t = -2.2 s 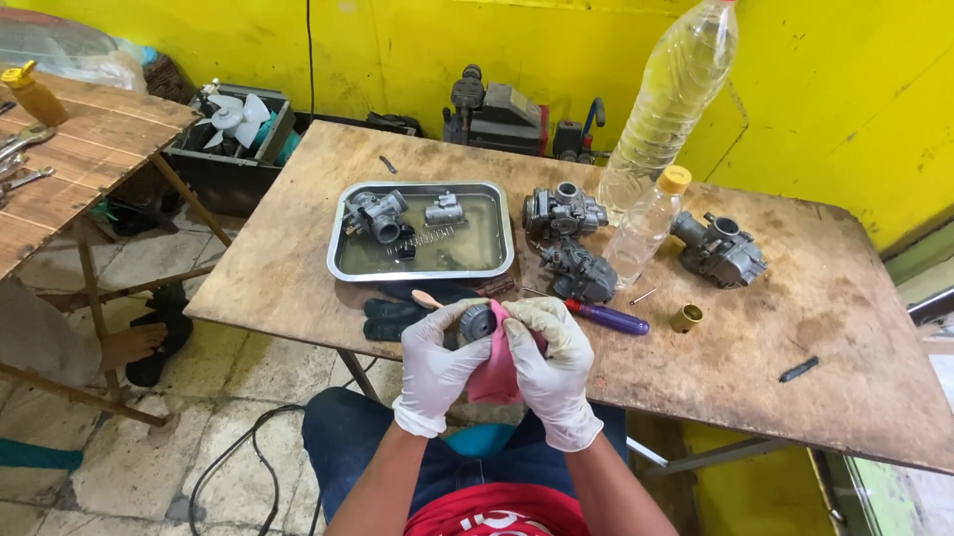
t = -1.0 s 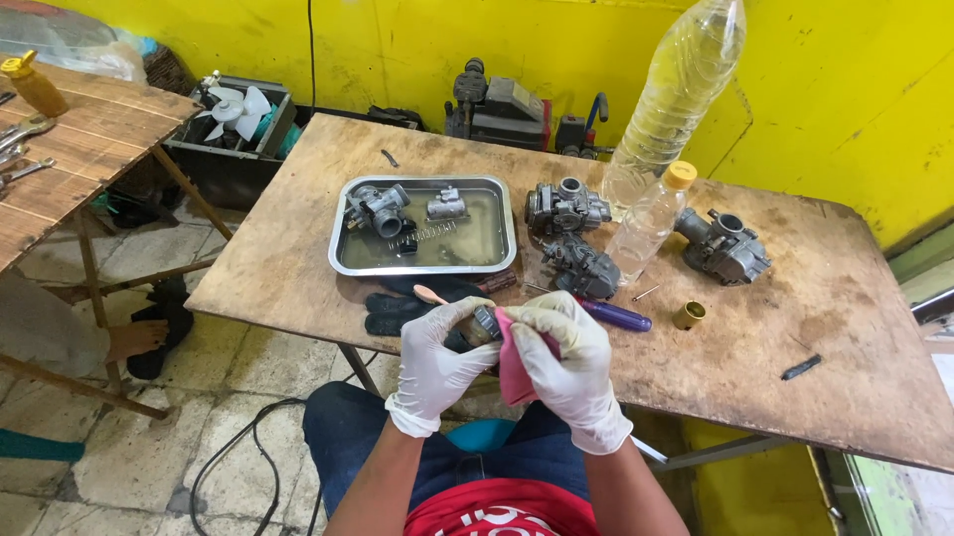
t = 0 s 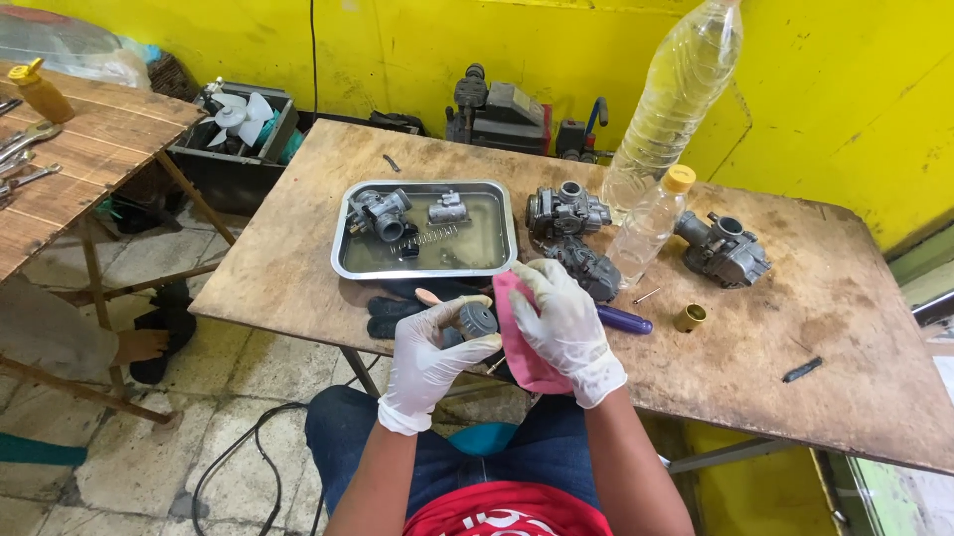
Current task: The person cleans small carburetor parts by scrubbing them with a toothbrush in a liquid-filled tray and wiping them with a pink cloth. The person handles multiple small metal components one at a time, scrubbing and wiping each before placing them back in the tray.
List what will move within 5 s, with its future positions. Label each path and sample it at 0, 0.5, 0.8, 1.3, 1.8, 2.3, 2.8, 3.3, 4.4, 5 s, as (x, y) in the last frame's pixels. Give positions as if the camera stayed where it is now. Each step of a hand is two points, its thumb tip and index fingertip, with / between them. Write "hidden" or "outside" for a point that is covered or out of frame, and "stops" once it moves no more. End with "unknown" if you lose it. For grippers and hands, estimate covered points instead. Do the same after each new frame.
round gray metal cap: (475, 322) (501, 352) (619, 342) (729, 323) (725, 320) stops
black carburetor float: (405, 244) (405, 244) (405, 244) (405, 244) (405, 244) (405, 244) (405, 244) (404, 240) (461, 213) (459, 228)
left hand: (502, 342)/(486, 300) (520, 363)/(506, 368) (492, 355)/(512, 350) (457, 355)/(484, 372) (413, 331)/(441, 326) (395, 292)/(406, 289) (419, 298)/(420, 299) (425, 300)/(422, 301) stops
right hand: (512, 293)/(513, 272) (502, 376)/(493, 342) (604, 360)/(623, 331) (723, 326)/(734, 313) (702, 304)/(693, 291) (501, 277)/(495, 265) (479, 256)/(476, 245) (428, 256)/(424, 239) (466, 217)/(467, 216) (469, 222)/(471, 227)

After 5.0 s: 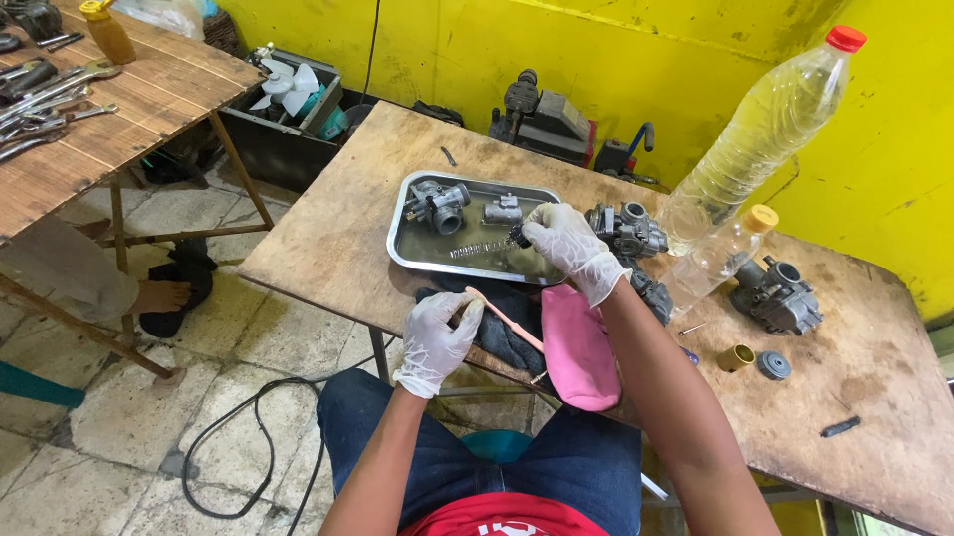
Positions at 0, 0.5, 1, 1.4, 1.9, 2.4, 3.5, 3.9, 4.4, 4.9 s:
pink toothbrush: (511, 323) (511, 323) (511, 323) (511, 323) (511, 323) (511, 323) (504, 318) (512, 309) (542, 257) (556, 236)
black carburetor float: (520, 235) (506, 254) (515, 251) (520, 247) (524, 244) (519, 243) (502, 202) (500, 208) (489, 210) (492, 216)
left hand: (481, 306)/(478, 304) (485, 307)/(478, 303) (483, 306)/(478, 302) (485, 305)/(478, 302) (482, 304)/(479, 298) (500, 266)/(491, 235) (519, 216)/(506, 195) (519, 224)/(501, 201) (509, 224)/(490, 203) (512, 230)/(492, 207)
right hand: (526, 231)/(525, 235) (508, 257)/(509, 259) (519, 249)/(523, 251) (520, 262)/(519, 256) (526, 242)/(526, 240) (527, 237)/(527, 245) (492, 333)/(499, 326) (496, 308)/(512, 305) (529, 229)/(530, 221) (529, 223)/(524, 198)

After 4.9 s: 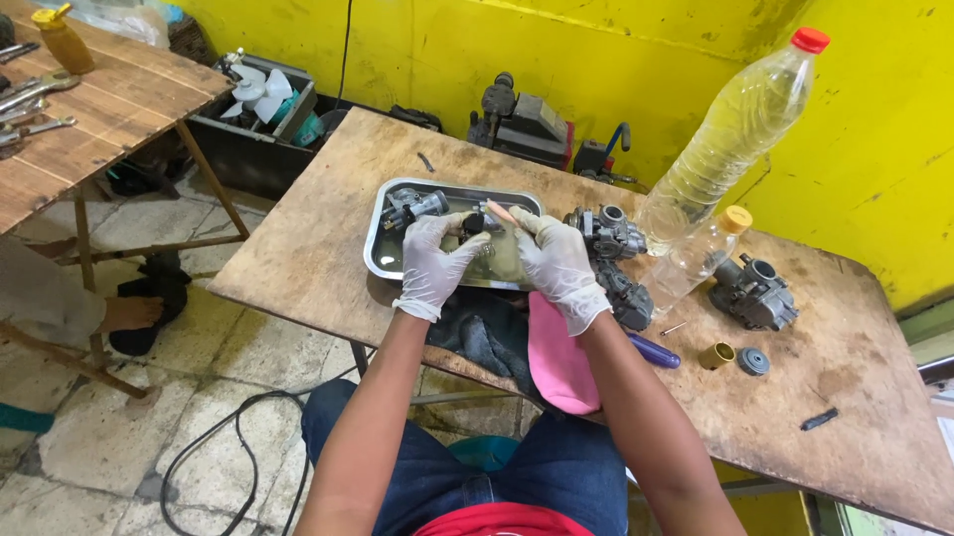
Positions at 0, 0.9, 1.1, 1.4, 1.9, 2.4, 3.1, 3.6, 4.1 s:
pink toothbrush: (537, 243) (545, 276) (545, 276) (545, 276) (545, 276) (549, 278) (541, 274) (540, 265) (545, 263)
right hand: (509, 230)/(504, 205) (492, 419)/(473, 415) (492, 441)/(485, 442) (476, 466)/(487, 465) (530, 425)/(492, 423) (583, 311)/(588, 305) (524, 260)/(529, 252) (524, 265)/(528, 262) (532, 262)/(525, 250)

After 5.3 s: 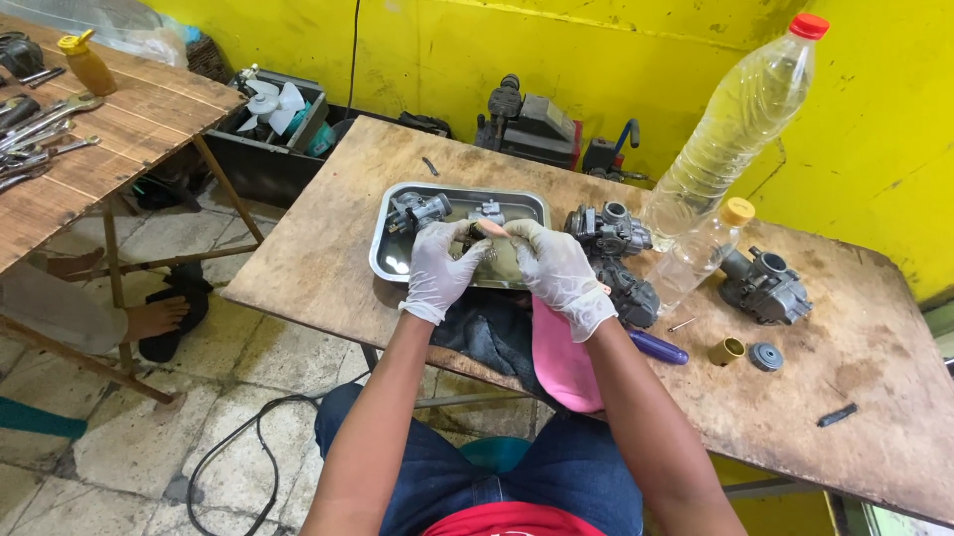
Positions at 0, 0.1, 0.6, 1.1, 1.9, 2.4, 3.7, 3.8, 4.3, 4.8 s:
right hand: (510, 236)/(500, 228) (510, 229)/(498, 220) (498, 238)/(491, 227) (508, 234)/(503, 223) (505, 249)/(492, 231) (499, 221)/(501, 208) (480, 239)/(478, 226) (494, 233)/(490, 215) (481, 238)/(478, 221) (496, 233)/(490, 222)

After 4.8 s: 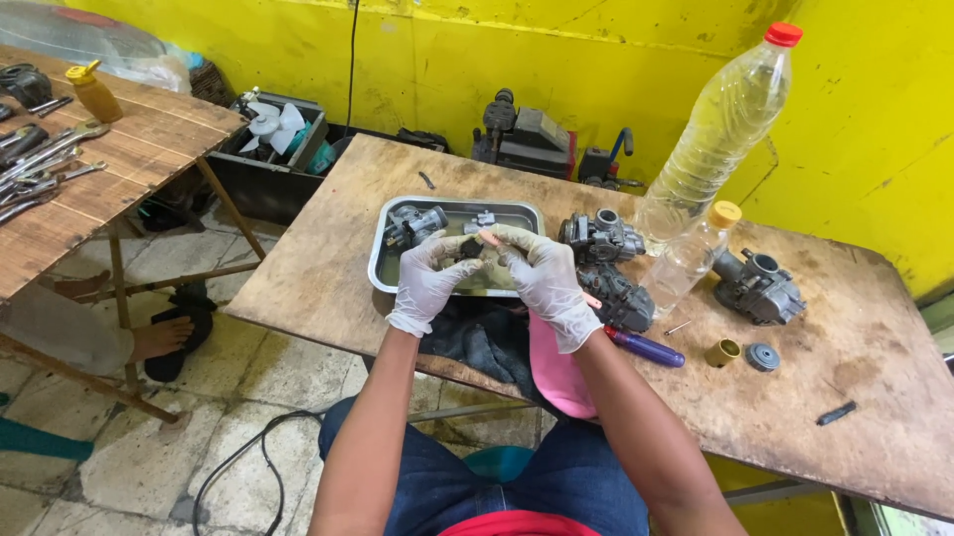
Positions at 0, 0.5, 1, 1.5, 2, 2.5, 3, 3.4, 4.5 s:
pink toothbrush: (540, 270) (539, 271) (543, 272) (550, 270) (554, 271) (557, 269) (552, 269) (537, 268) (518, 281)
black carburetor float: (468, 250) (471, 261) (465, 264) (469, 263) (478, 258) (476, 254) (455, 238) (449, 243) (460, 250)
left hand: (488, 258)/(476, 236) (496, 268)/(489, 248) (492, 269)/(478, 248) (496, 269)/(480, 256) (493, 267)/(476, 266) (492, 264)/(470, 263) (470, 250)/(448, 243) (446, 237)/(437, 214) (449, 232)/(457, 221)
right hand: (490, 242)/(484, 232) (485, 252)/(478, 234) (491, 268)/(478, 256) (496, 267)/(486, 258) (498, 255)/(495, 248) (494, 249)/(492, 240) (494, 247)/(488, 234) (482, 251)/(474, 237) (469, 270)/(466, 267)

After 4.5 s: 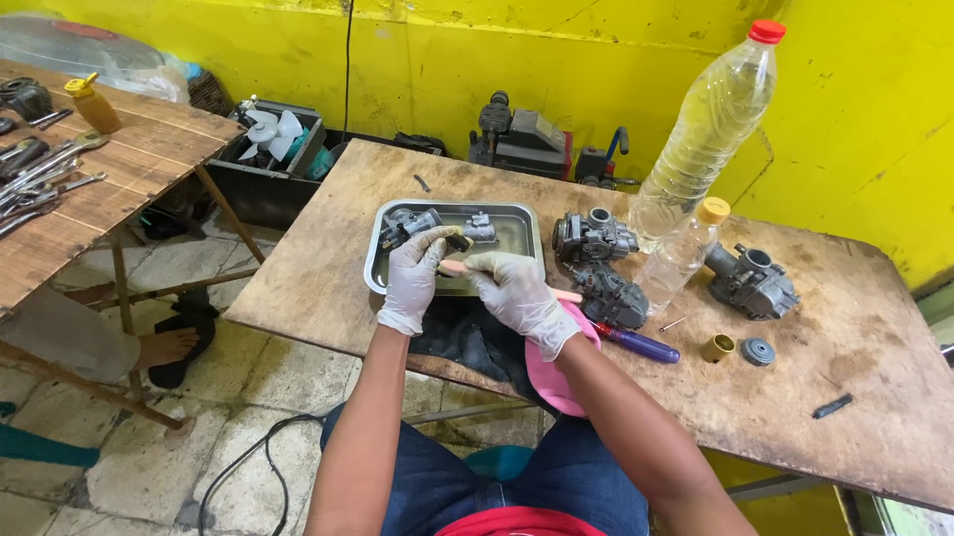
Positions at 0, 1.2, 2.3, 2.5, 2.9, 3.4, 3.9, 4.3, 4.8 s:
left hand: (443, 234)/(451, 223) (446, 259)/(456, 228) (450, 251)/(456, 228) (453, 251)/(458, 226) (456, 254)/(455, 220) (461, 259)/(450, 231) (468, 264)/(450, 232) (483, 277)/(466, 265) (475, 267)/(456, 257)
right hand: (463, 271)/(460, 268) (474, 258)/(473, 257) (463, 275)/(465, 258) (462, 270)/(467, 252) (471, 270)/(474, 253) (475, 260)/(481, 242) (479, 251)/(472, 239) (483, 245)/(475, 236) (478, 238)/(473, 220)

